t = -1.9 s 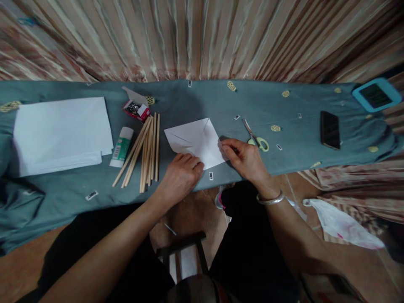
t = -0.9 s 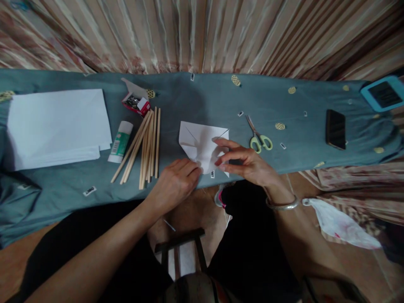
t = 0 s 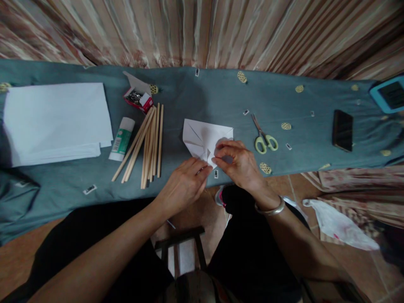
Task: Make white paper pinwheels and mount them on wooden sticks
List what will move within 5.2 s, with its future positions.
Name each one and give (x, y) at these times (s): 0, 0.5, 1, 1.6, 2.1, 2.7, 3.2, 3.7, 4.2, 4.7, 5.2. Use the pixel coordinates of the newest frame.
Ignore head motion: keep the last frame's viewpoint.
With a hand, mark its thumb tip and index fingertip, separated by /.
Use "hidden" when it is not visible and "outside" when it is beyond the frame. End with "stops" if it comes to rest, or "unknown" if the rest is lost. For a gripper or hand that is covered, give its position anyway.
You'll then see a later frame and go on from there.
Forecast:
left hand: (206, 177)/(212, 170) (207, 175)/(212, 170) (207, 176)/(212, 170) (207, 176)/(210, 172) (206, 176)/(210, 171) (205, 176)/(210, 171) (206, 176)/(209, 173) (200, 172)/(205, 168) (204, 162)/(207, 153) (213, 180)/(211, 177) (212, 177)/(211, 177)
right hand: (215, 158)/(215, 161) (215, 156)/(215, 160) (214, 156)/(215, 160) (212, 156)/(205, 155) (210, 161)/(200, 154) (210, 162)/(198, 151) (224, 131)/(219, 121) (228, 130)/(228, 133) (235, 154)/(244, 164) (237, 151)/(240, 156) (236, 162)/(227, 159)

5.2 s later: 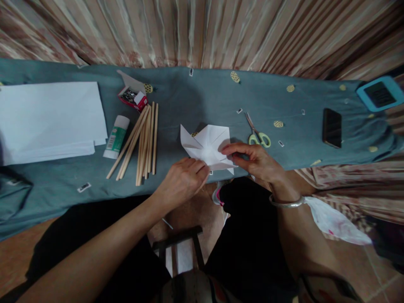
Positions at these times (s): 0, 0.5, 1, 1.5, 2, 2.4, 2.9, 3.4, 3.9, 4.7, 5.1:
right hand: (230, 159)/(221, 156) (231, 167)/(227, 163) (216, 157)/(217, 159) (212, 155)/(211, 158) (211, 155)/(211, 157) (212, 155)/(211, 157) (212, 156)/(211, 156) (212, 157)/(205, 156) (210, 158)/(200, 155) stops

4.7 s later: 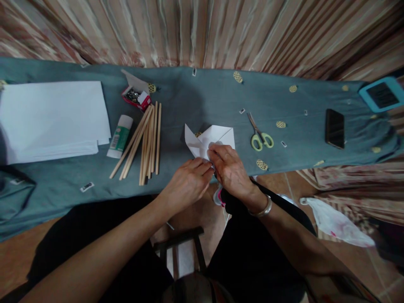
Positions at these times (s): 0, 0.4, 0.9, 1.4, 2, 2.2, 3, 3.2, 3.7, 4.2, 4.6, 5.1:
left hand: (208, 179)/(211, 175) (211, 178)/(210, 176) (210, 179)/(208, 177) (211, 179)/(212, 174) (193, 161)/(197, 160) (189, 154)/(194, 151) (205, 174)/(204, 173) (206, 176)/(204, 176) (208, 178)/(208, 174) stops
right hand: (211, 161)/(203, 153) (212, 160)/(203, 152) (211, 164)/(201, 152) (228, 131)/(222, 116) (235, 138)/(232, 129) (231, 155)/(230, 145) (232, 165)/(225, 157) (224, 162)/(221, 160) (214, 158)/(212, 158) (210, 157)/(211, 157) stops

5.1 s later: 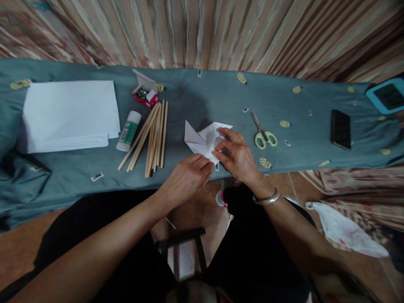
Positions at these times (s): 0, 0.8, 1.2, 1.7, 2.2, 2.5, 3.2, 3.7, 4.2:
white paper pinwheel: (208, 146) (208, 146) (208, 146) (207, 145) (207, 144) (207, 144) (206, 145) (201, 148) (204, 147)
left hand: (210, 172)/(210, 170) (210, 173)/(211, 170) (211, 173)/(211, 171) (210, 173)/(210, 169) (210, 172)/(210, 170) (209, 173)/(210, 171) (205, 175)/(210, 168) (177, 149)/(182, 138) (196, 158)/(200, 152)
right hand: (212, 152)/(214, 152) (213, 153)/(214, 153) (214, 153)/(215, 154) (214, 153)/(208, 148) (214, 153)/(207, 147) (214, 155)/(206, 149) (215, 161)/(204, 149) stops

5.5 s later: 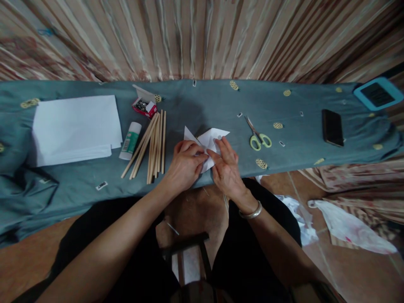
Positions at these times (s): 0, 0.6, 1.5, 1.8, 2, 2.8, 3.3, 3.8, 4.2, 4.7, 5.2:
left hand: (202, 162)/(210, 161) (202, 162)/(209, 162) (204, 161)/(210, 160) (202, 161)/(209, 159) (202, 162)/(210, 160) (202, 162)/(210, 161) (203, 162)/(209, 161) (203, 161)/(210, 161) (202, 162)/(209, 162) (203, 163)/(210, 161) (199, 157)/(208, 149)
right hand: (217, 163)/(204, 144) (223, 160)/(211, 150) (221, 164)/(206, 151) (217, 164)/(202, 150) (220, 164)/(203, 148) (221, 165)/(208, 148) (220, 164)/(207, 150) (216, 163)/(201, 150) (229, 152)/(227, 136) (212, 151)/(222, 131) (214, 154)/(224, 132)

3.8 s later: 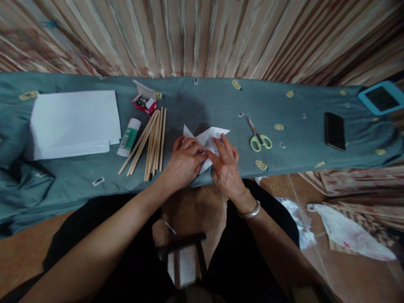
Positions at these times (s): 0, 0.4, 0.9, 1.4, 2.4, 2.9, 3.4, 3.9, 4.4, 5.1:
white paper pinwheel: (205, 150) (206, 151) (207, 151) (207, 150) (207, 149) (199, 142) (205, 145) (210, 147) (210, 148) (209, 144)
left hand: (202, 160)/(209, 161) (201, 161)/(209, 162) (202, 162)/(209, 161) (198, 156)/(207, 148) (209, 152)/(204, 145) (201, 141)/(195, 134) (207, 146)/(204, 142) (212, 149)/(206, 144) (212, 150)/(204, 143) (210, 146)/(203, 141)
right hand: (215, 163)/(200, 149) (229, 152)/(227, 136) (211, 151)/(223, 131) (214, 154)/(225, 132) (218, 152)/(227, 126) (221, 162)/(217, 151) (218, 156)/(214, 154) (217, 154)/(213, 156) (215, 154)/(211, 156) (214, 154)/(209, 154)

